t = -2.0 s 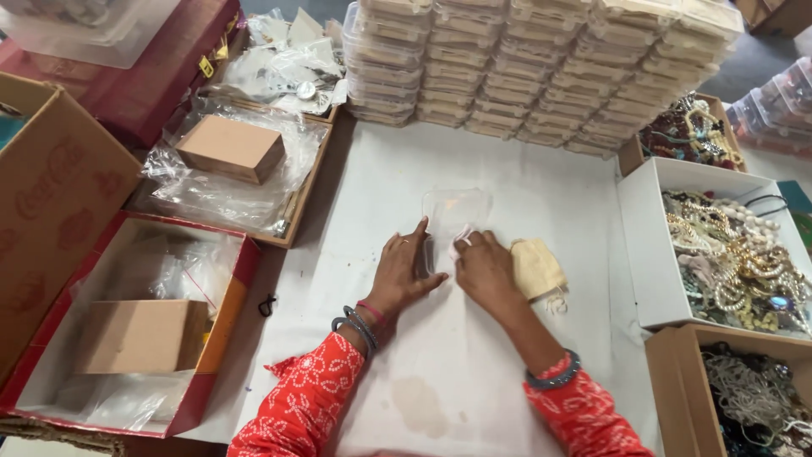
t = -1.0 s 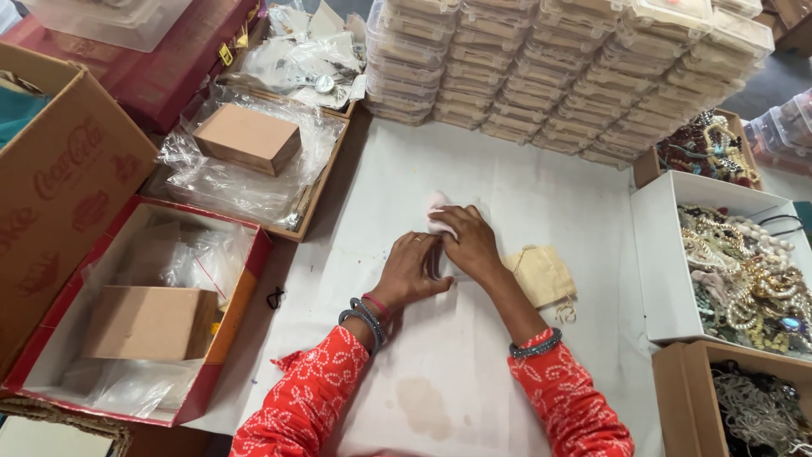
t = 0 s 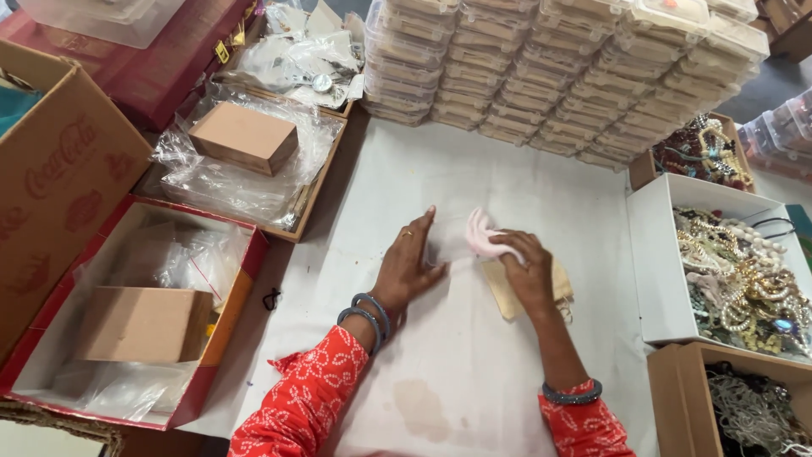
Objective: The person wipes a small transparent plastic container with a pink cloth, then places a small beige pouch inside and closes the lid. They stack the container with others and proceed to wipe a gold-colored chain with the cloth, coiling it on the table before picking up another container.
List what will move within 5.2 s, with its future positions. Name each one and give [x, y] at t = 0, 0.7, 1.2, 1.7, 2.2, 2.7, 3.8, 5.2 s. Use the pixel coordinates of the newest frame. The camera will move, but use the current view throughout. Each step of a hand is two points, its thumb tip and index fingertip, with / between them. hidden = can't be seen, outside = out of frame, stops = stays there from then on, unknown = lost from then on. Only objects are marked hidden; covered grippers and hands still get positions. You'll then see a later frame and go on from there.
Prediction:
small transparent plastic container: [452, 239] [443, 226] [443, 224] [418, 224] [405, 217] [411, 224] [434, 240] [426, 233]
pink cloth: [486, 237] [462, 241] [445, 244] [455, 255] [425, 262] [472, 246] [478, 259] [425, 278]
left hand: [443, 266]/[428, 204] [426, 229]/[436, 233] [429, 230]/[439, 226] [403, 215]/[421, 211] [385, 219]/[404, 216] [392, 219]/[409, 218] [428, 237]/[430, 219] [410, 240]/[426, 231]
right hand: [505, 255]/[492, 240] [446, 276]/[434, 244] [444, 262]/[455, 234] [462, 265]/[462, 247] [428, 281]/[427, 257] [465, 261]/[465, 246] [488, 261]/[478, 233] [439, 293]/[422, 288]

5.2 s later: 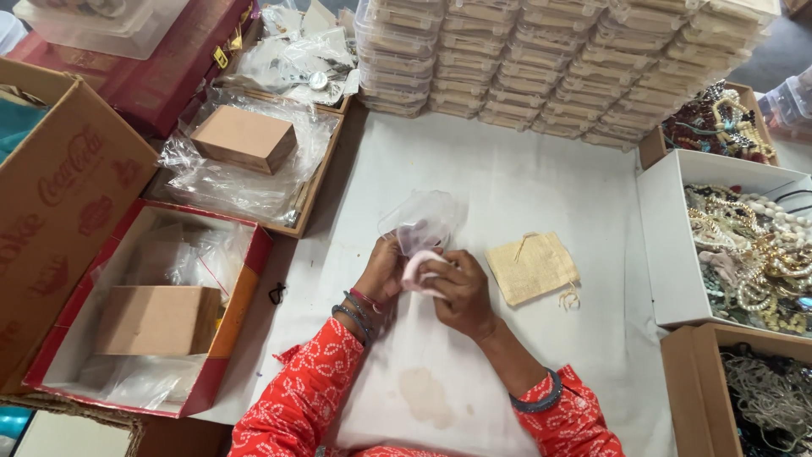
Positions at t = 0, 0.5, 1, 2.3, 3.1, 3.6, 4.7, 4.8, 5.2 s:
small transparent plastic container: [425, 226] [426, 224] [443, 253] [435, 256] [445, 260] [441, 249] [425, 254] [430, 251] [418, 237]
pink cloth: [422, 270] [424, 255] [502, 230] [430, 251] [472, 251] [470, 254] [447, 241] [462, 238] [465, 259]
left hand: [408, 234]/[425, 224] [420, 235]/[433, 227] [437, 262]/[432, 222] [430, 283]/[418, 245] [431, 262]/[433, 236] [425, 239]/[426, 219] [438, 267]/[435, 246] [439, 268]/[439, 245] [407, 231]/[404, 223]
right hand: [437, 286]/[419, 281] [432, 272]/[424, 254] [504, 237]/[501, 220] [452, 271]/[432, 253] [484, 277]/[468, 256] [478, 283]/[472, 254] [466, 269]/[444, 249] [481, 263]/[458, 241] [466, 267]/[465, 243]

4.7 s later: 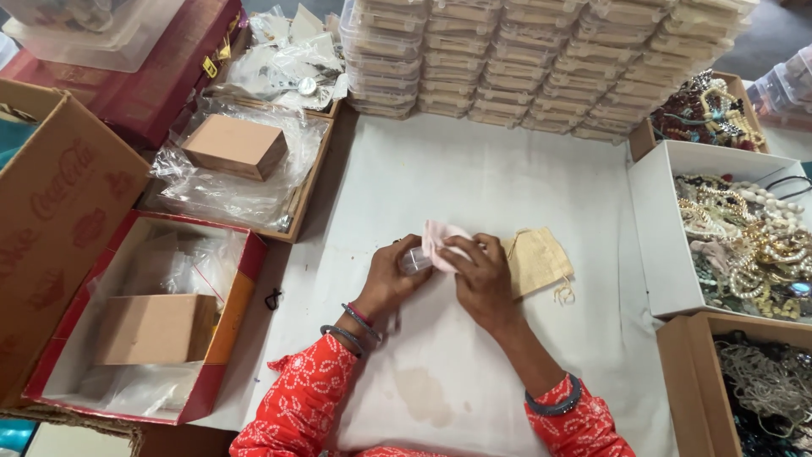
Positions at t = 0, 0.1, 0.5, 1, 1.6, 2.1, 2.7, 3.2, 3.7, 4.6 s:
small transparent plastic container: [421, 258] [426, 254] [414, 241] [425, 250] [431, 244] [438, 245] [428, 239] [429, 237] [434, 247] [425, 256]
pink cloth: [443, 244] [457, 240] [461, 261] [454, 240] [422, 281] [433, 258] [461, 253] [446, 261] [463, 242] [462, 257]
left hand: [434, 270]/[431, 249] [436, 271]/[435, 248] [402, 234]/[400, 227] [422, 247]/[416, 232] [415, 239]/[413, 221] [417, 239]/[427, 225] [410, 235]/[414, 226] [423, 243]/[417, 224] [437, 255]/[429, 236] [404, 233]/[410, 239]
right hand: [462, 271]/[440, 252] [477, 264]/[454, 244] [463, 270]/[460, 246] [465, 270]/[452, 240] [439, 295]/[425, 271] [433, 281]/[429, 253] [469, 273]/[460, 252] [454, 283]/[444, 258] [468, 268]/[459, 233] [466, 267]/[465, 234]

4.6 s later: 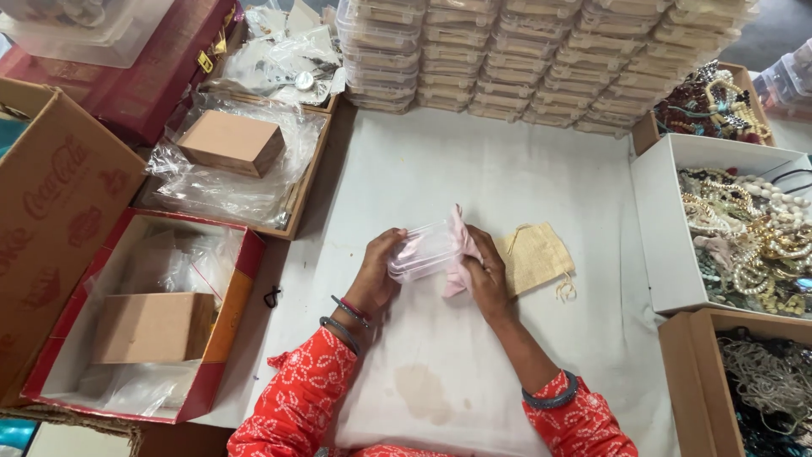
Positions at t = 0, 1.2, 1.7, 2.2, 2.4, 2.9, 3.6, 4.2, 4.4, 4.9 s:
small transparent plastic container: [422, 250] [426, 226] [425, 228] [431, 242] [442, 252] [422, 235] [419, 253] [421, 235] [415, 246] [425, 231]
pink cloth: [459, 251] [437, 251] [420, 264] [447, 249] [464, 256] [453, 276] [483, 249] [407, 258] [426, 233] [407, 273]
left hand: [401, 228]/[407, 233] [405, 233]/[400, 227] [405, 235]/[400, 219] [415, 240]/[436, 227] [426, 246]/[442, 228] [388, 224]/[394, 217] [393, 223]/[405, 222] [395, 228]/[415, 211] [391, 228]/[416, 213] [402, 234]/[417, 215]
right hand: [464, 261]/[462, 228] [445, 280]/[423, 253] [429, 292]/[411, 269] [445, 275]/[444, 246] [468, 254]/[474, 227] [454, 272]/[444, 268] [491, 248]/[492, 233] [408, 279]/[397, 255] [429, 254]/[419, 231] [420, 274]/[407, 260]

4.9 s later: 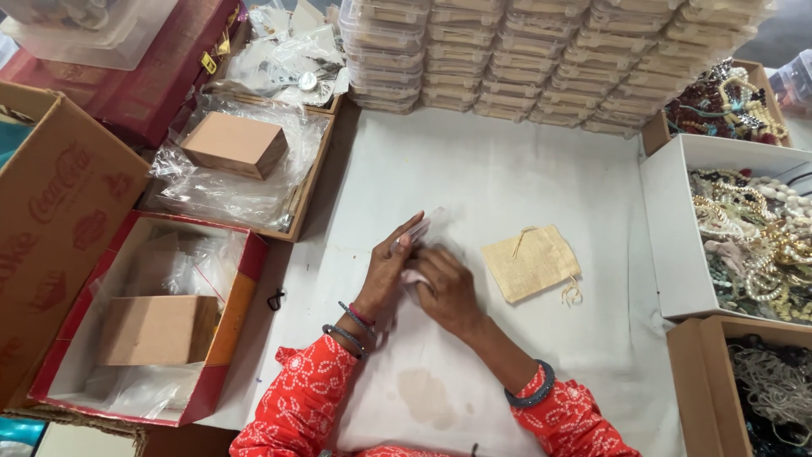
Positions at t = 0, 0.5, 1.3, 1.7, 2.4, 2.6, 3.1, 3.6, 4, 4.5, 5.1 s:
small transparent plastic container: [430, 234] [428, 250] [449, 216] [440, 221] [444, 219] [449, 223] [455, 222] [442, 215] [441, 207] [418, 209] [428, 210]
pink cloth: [412, 275] [459, 248] [452, 257] [438, 253] [438, 283] [441, 293] [440, 282] [440, 271] [440, 262] [439, 279] [603, 277]
left hand: [407, 237]/[422, 217] [415, 236]/[414, 210] [442, 222]/[448, 213] [430, 218]/[443, 210] [431, 220]/[444, 207] [437, 225]/[445, 215] [446, 228]/[451, 213] [431, 220]/[448, 211] [420, 210]/[440, 197] [399, 200]/[421, 196] [420, 209]/[389, 186]
right hand: [425, 277]/[412, 263] [473, 246]/[464, 232] [444, 248]/[460, 219] [441, 265]/[432, 241] [431, 267]/[428, 245] [430, 272]/[420, 246] [449, 257]/[453, 238] [451, 253]/[450, 234] [442, 258]/[438, 225] [445, 276]/[429, 267] [602, 300]/[616, 273]

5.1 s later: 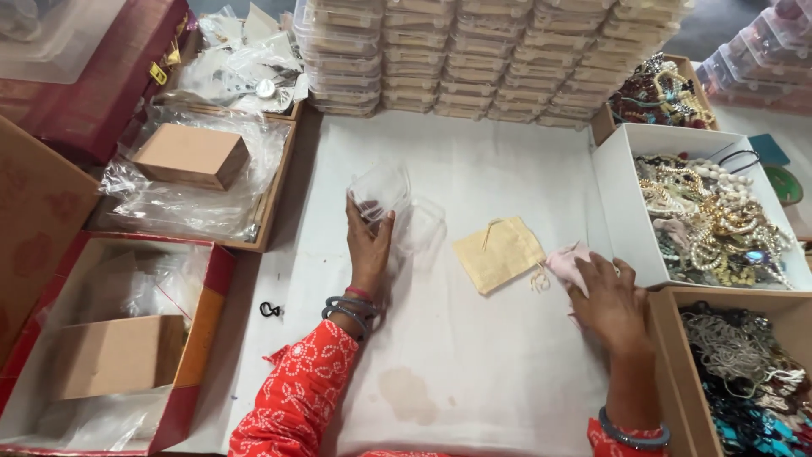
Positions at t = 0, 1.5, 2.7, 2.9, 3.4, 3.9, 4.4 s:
small transparent plastic container: [397, 212] [425, 228] [433, 223] stops
pink cloth: [568, 265] [575, 280] stops
small beige drawstring pouch: [500, 254] [496, 234] [430, 243] [432, 248] [434, 248] [437, 249] [429, 247]
left hand: [389, 212]/[356, 191] [392, 225]/[384, 191] [411, 247]/[409, 239] [416, 258]/[417, 250] [414, 268]/[420, 252] [417, 272]/[422, 258] [438, 276]/[432, 262]
right hand: [569, 287]/[580, 260] [493, 256]/[502, 236] [438, 268]/[425, 252] [453, 265]/[442, 252] [447, 276]/[445, 262] [465, 265]/[465, 239] [468, 261]/[456, 248]

